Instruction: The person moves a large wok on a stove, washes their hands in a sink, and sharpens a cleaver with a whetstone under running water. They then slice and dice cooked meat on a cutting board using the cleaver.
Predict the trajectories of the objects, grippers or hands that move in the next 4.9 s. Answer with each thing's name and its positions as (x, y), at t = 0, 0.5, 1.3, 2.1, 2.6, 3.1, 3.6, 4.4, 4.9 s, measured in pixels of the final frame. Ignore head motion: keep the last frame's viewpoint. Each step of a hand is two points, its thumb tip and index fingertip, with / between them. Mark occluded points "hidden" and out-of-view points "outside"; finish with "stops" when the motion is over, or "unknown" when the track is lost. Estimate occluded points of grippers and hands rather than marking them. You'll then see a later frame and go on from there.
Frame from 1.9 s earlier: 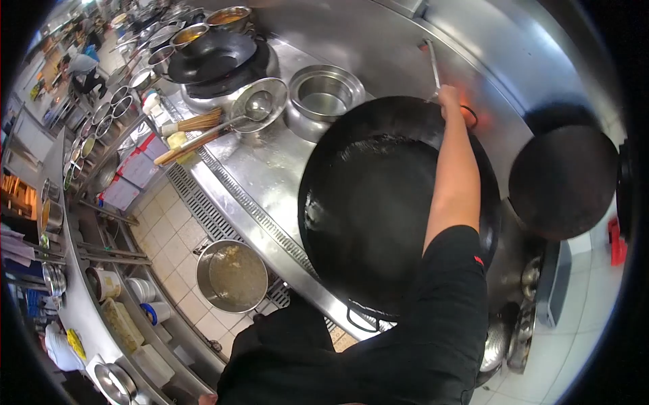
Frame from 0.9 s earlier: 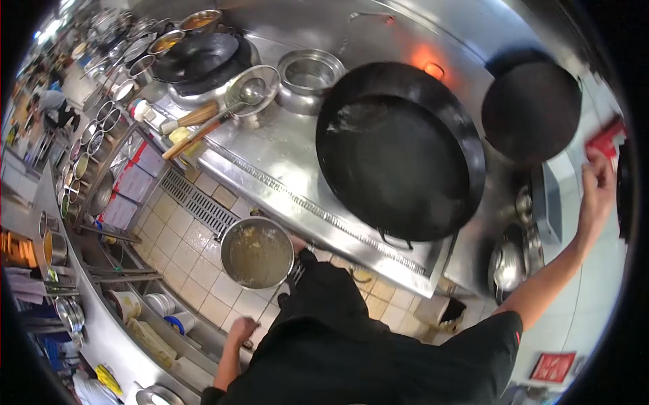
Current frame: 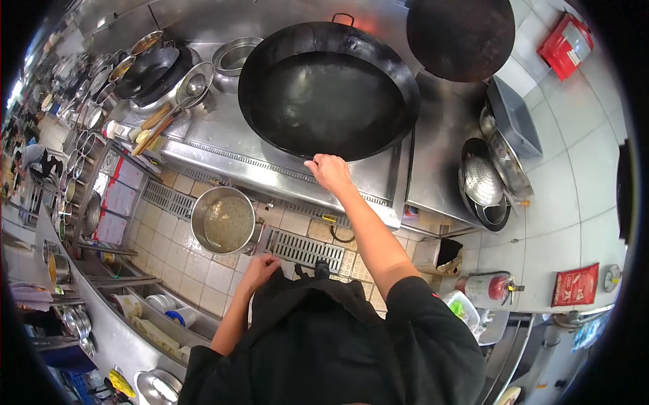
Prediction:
left hand: (279, 264)/(276, 264) (245, 265)/(244, 266) (243, 252)/(243, 251) (235, 259)/(235, 258) (222, 266)/(221, 267) (241, 233)/(241, 226) (288, 168)/(293, 163) (271, 175)/(274, 157) (208, 255)/(209, 252)
right hand: (306, 164)/(316, 166) (301, 166)/(312, 170) (292, 167)/(303, 170) (281, 164)/(296, 166) (280, 169)/(301, 178) (281, 165)/(298, 170) (284, 170)/(293, 171) (275, 164)/(287, 162) (350, 263)/(352, 265)

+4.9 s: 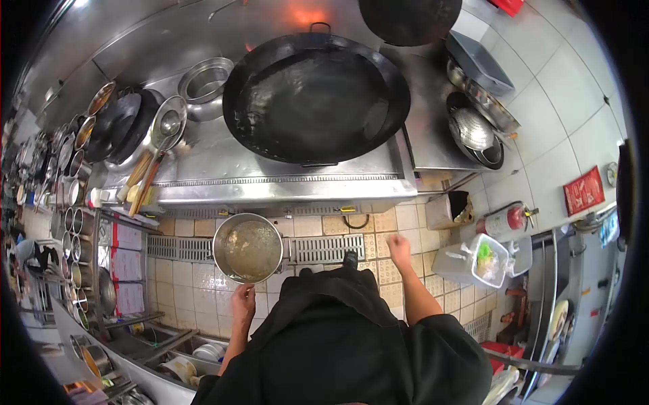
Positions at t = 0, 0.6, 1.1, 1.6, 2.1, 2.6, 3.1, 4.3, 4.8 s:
left hand: (253, 288)/(252, 285) (318, 247)/(310, 251) (367, 252)/(361, 252) (406, 245)/(401, 246) (482, 256)/(479, 254) (516, 276)/(513, 273) (523, 284)/(520, 283) (546, 292)/(544, 291) (551, 258)/(551, 254)
right hand: (388, 242)/(390, 243) (417, 298)/(414, 304) (404, 338)/(403, 332) (470, 317)/(464, 319) (482, 331)/(479, 331) (497, 338)/(493, 339) (521, 340)/(518, 340) (554, 340)/(552, 341) (566, 291)/(565, 289)

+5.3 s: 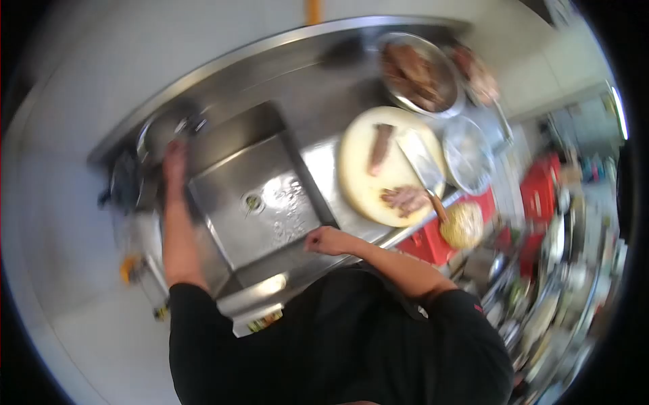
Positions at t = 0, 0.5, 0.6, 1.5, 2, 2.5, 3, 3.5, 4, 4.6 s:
chrome gooseneck faucet: (174, 118) (167, 120) (170, 118) (179, 121) (182, 119) (190, 121) stops
wooden-handled cleaver: (422, 166) (422, 166) (422, 166) (422, 166) (422, 166) (424, 166) (424, 164) (435, 202) (435, 201) (427, 192)
left hand: (181, 146)/(179, 141) (176, 122)/(179, 124) (172, 126)/(180, 125) (177, 125)/(184, 132) (176, 122)/(179, 120) (221, 229)/(214, 222) (415, 207)/(414, 183) (424, 214)/(429, 189) (431, 209)/(432, 197) (429, 206)/(429, 200)
right hand: (305, 250)/(310, 248) (287, 228)/(290, 231) (273, 216)/(276, 220) (285, 225)/(287, 222) (344, 232)/(344, 236) (446, 226)/(450, 220) (453, 206)/(453, 195) (449, 242)/(446, 227) (451, 235)/(444, 228) (453, 222)/(444, 221)

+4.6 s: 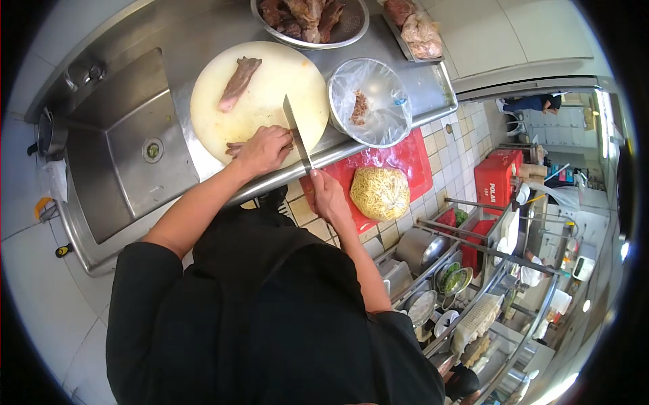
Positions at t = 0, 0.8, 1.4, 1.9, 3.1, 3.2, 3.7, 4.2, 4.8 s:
wooden-handled cleaver: (298, 137) (295, 141) (292, 144) (301, 129) (289, 124) (292, 124) (291, 123) (291, 122) (283, 111)
pile of sliced meat strips: (253, 148) (274, 144) hidden hidden (269, 152) stops
left hand: (288, 150)/(289, 143) (285, 152)/(287, 141) (291, 146)/(302, 124) (283, 106)/(293, 93) (249, 134)/(248, 130) (249, 138)/(248, 132) (247, 149)/(245, 143) (234, 134)/(235, 127) (224, 156)/(221, 146)
right hand: (314, 172)/(311, 172) (312, 174)/(308, 175) (325, 199)/(332, 187) (332, 192)/(331, 191) (319, 176)/(320, 171) (325, 178)/(324, 171) (322, 166)/(319, 163) (316, 168)/(318, 161) (307, 154)/(319, 136)

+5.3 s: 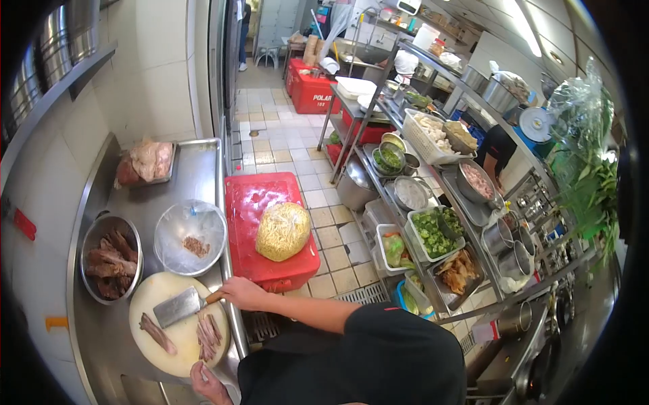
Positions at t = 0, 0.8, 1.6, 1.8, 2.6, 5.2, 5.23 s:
left hand: (205, 368)/(198, 364) (323, 288)/(322, 282) (314, 324)/(309, 319) (301, 346)/(297, 346) (308, 313)/(305, 314) (303, 318)/(301, 318) (302, 322)/(299, 322)
right hand: (224, 297)/(221, 291) (390, 340)/(390, 337) (413, 324)/(411, 329) (412, 340)/(413, 344) (408, 323)/(407, 327) (404, 328)/(406, 331) (405, 322)/(407, 325)

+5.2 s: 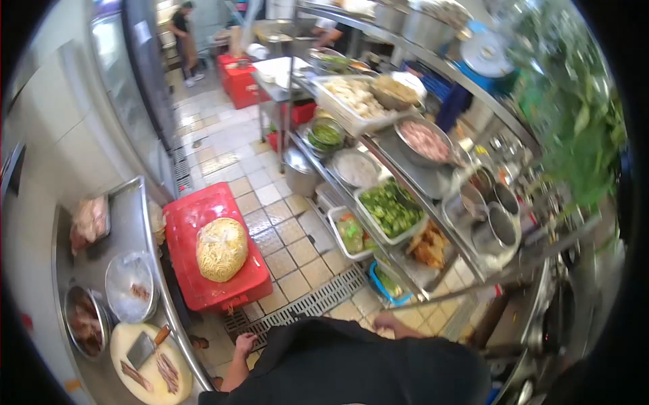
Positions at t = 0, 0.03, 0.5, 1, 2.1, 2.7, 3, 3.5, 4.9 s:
dark gray whetstone: hidden hidden hidden hidden hidden (329, 43) (330, 42) (227, 115) (213, 179)
left hand: (257, 336)/(256, 336) (255, 340)/(255, 340) (252, 366)/(252, 366) (252, 348)/(253, 349) (237, 295)/(242, 300) (244, 239)/(248, 244) (256, 248)/(256, 253) (311, 291)/(312, 293) (200, 179)/(201, 178)
right hand: (372, 326)/(375, 329) (371, 321)/(374, 323) (363, 309)/(368, 312) (344, 255)/(348, 260) (323, 34)/(327, 45) (329, 37)/(326, 37) (324, 37)/(323, 36) (232, 108)/(229, 110) (224, 131)/(223, 134)

